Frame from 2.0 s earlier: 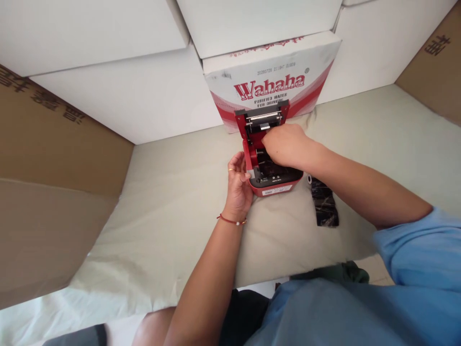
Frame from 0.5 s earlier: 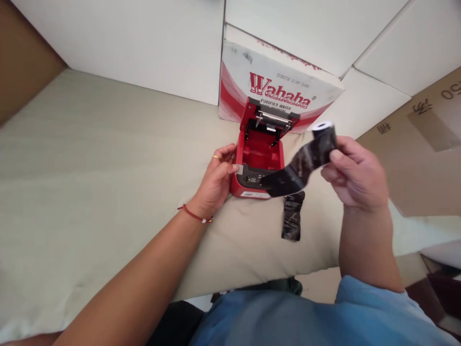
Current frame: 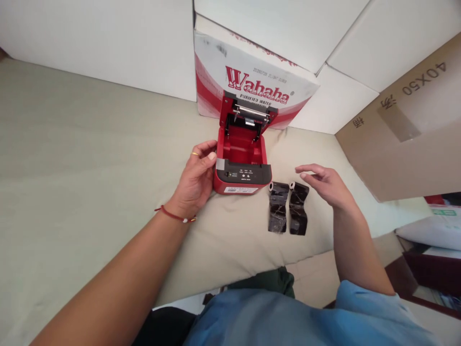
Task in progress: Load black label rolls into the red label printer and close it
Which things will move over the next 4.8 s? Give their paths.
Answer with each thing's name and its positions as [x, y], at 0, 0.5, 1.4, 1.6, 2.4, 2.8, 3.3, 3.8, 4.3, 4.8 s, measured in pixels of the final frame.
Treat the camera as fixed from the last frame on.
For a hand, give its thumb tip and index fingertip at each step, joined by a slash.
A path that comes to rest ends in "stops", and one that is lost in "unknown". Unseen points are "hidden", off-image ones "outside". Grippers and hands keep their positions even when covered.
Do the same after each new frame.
black label roll with wide core: [278, 205] [304, 190] [236, 160] [235, 160] [238, 158] [243, 172] [241, 165] [241, 165] [241, 165] [243, 157]
left hand: [216, 152]/[216, 144] [217, 156]/[215, 146] [218, 153]/[215, 144] [231, 165]/[219, 136] [239, 174]/[218, 135] [240, 176]/[217, 133] [217, 158]/[232, 153] [222, 164]/[204, 128] [224, 160]/[208, 135] [221, 167]/[216, 145]
right hand: [296, 179]/[291, 175] [305, 190]/[299, 178] [248, 161]/[240, 161] [255, 191]/[241, 187] [297, 99]/[272, 101] [276, 160]/[259, 157] [274, 166]/[258, 161] [267, 192]/[247, 178] [273, 179]/[253, 177] [250, 152]/[244, 150]

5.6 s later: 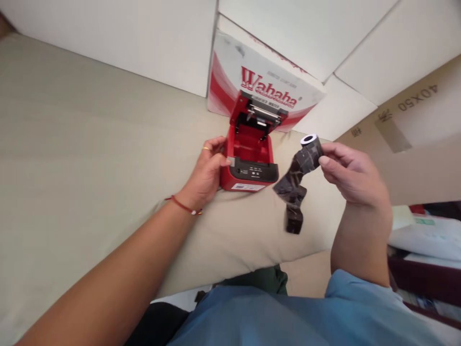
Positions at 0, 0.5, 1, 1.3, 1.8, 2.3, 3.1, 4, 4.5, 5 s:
black label roll with narrow core: [293, 218] [293, 218] [316, 210] [265, 163] [251, 150] [246, 156] [249, 153] [259, 165] stops
black label roll with wide core: [305, 161] [277, 192] stops
left hand: [229, 163]/[224, 141] [230, 163]/[225, 141] [231, 162]/[224, 142] [231, 162]/[225, 142] [230, 162]/[224, 141] [239, 160]/[229, 135] [253, 188]/[255, 181] [225, 151]/[237, 147] [230, 161]/[217, 122] unknown
right hand: [312, 159]/[306, 154] [298, 180]/[293, 176] [323, 207]/[312, 199] [270, 156]/[260, 144] [255, 148]/[249, 137] [264, 193]/[251, 181] [282, 111]/[267, 105] [281, 160]/[259, 153] [269, 197]/[253, 182] [268, 194]/[256, 183]

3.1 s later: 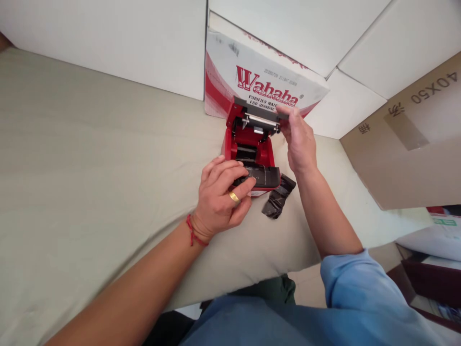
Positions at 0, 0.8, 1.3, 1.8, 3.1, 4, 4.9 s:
black label roll with narrow core: [247, 159] [256, 172] [256, 172] [256, 172] [247, 158] [313, 196] [321, 199]
black label roll with wide core: [279, 196] [279, 196] [279, 196] [279, 196] [279, 196] [279, 196] [315, 182]
left hand: [253, 195]/[255, 187] [221, 158]/[235, 152] [228, 167]/[213, 126] unknown
right hand: [282, 111]/[267, 106] [282, 164]/[259, 156] [270, 205]/[253, 189] [269, 202]/[255, 190] [254, 154]/[247, 146] [315, 182]/[315, 180] [305, 180]/[301, 168]

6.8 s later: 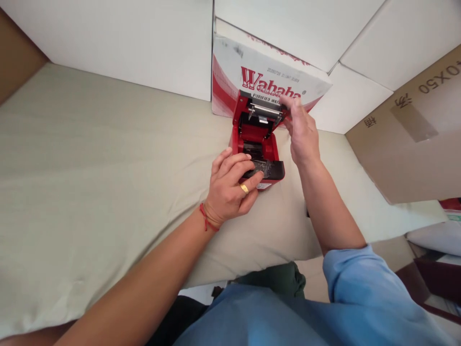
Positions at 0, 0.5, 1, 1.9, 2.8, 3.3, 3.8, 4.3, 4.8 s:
red label printer with black lid: [258, 146] [256, 154] [258, 158] [256, 157] [256, 150] stops
black label roll with narrow core: [320, 190] [320, 190] [320, 190] [320, 190] [320, 190] [320, 190] [320, 190] [315, 193] [320, 199]
black label roll with wide core: [253, 154] [258, 160] [258, 160] [258, 160] [254, 154] [256, 150] [304, 166] [279, 188] [279, 188]
left hand: [254, 184]/[266, 179] [252, 181]/[253, 156] [241, 158]/[246, 154] [232, 156]/[216, 123] [238, 159]/[231, 139] stops
right hand: [298, 99]/[279, 96] [278, 158]/[264, 155] [283, 156]/[264, 155] [269, 184]/[257, 180] [259, 149]/[259, 145] [261, 150]/[262, 147] [312, 167]/[316, 167] [320, 176]/[318, 173] [314, 182]/[312, 171]

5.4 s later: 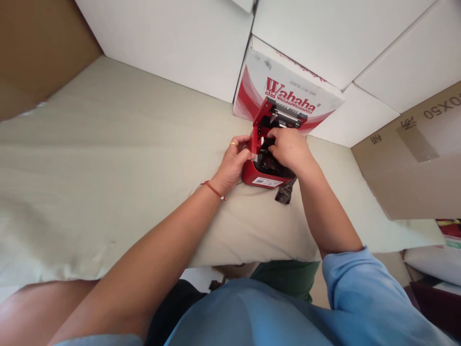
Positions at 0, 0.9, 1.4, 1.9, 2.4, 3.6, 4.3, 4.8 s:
black label roll with narrow core: [267, 151] [269, 157] [271, 155] [272, 155] [277, 158] [277, 158] [277, 158] [267, 153]
left hand: [252, 156]/[249, 140] [251, 151]/[245, 138] [267, 180]/[279, 174] [265, 180]/[281, 174] [260, 168]/[271, 145] [251, 152]/[250, 117] [254, 153]/[254, 126] [254, 153]/[254, 126]
right hand: [274, 147]/[266, 140] [274, 184]/[266, 168] [309, 153]/[298, 140] [318, 130]/[290, 128] [298, 160]/[280, 153] [287, 179]/[272, 172] [282, 149]/[276, 151] [270, 152]/[267, 153]

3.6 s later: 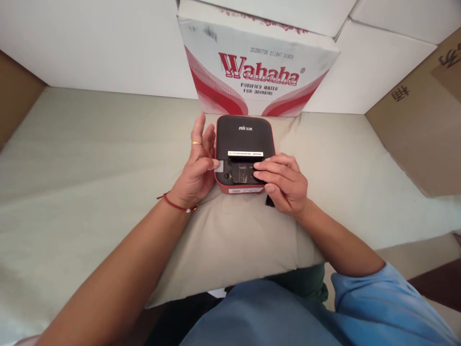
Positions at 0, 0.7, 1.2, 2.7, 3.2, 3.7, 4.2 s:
black label roll with narrow core: [245, 171] [245, 171] [241, 154] [244, 148] [243, 155] [310, 195] [306, 210]
black label roll with wide core: [269, 201] [269, 201] [269, 201] [269, 201] [269, 201] [269, 201] [281, 196]
left hand: [223, 157]/[208, 114] [225, 158]/[221, 123] stops
right hand: [267, 187]/[248, 179] [260, 144]/[255, 148] [252, 148]/[251, 150] [253, 147]/[247, 137] [256, 147]/[258, 138] [307, 171]/[310, 168] [298, 186]/[296, 177]

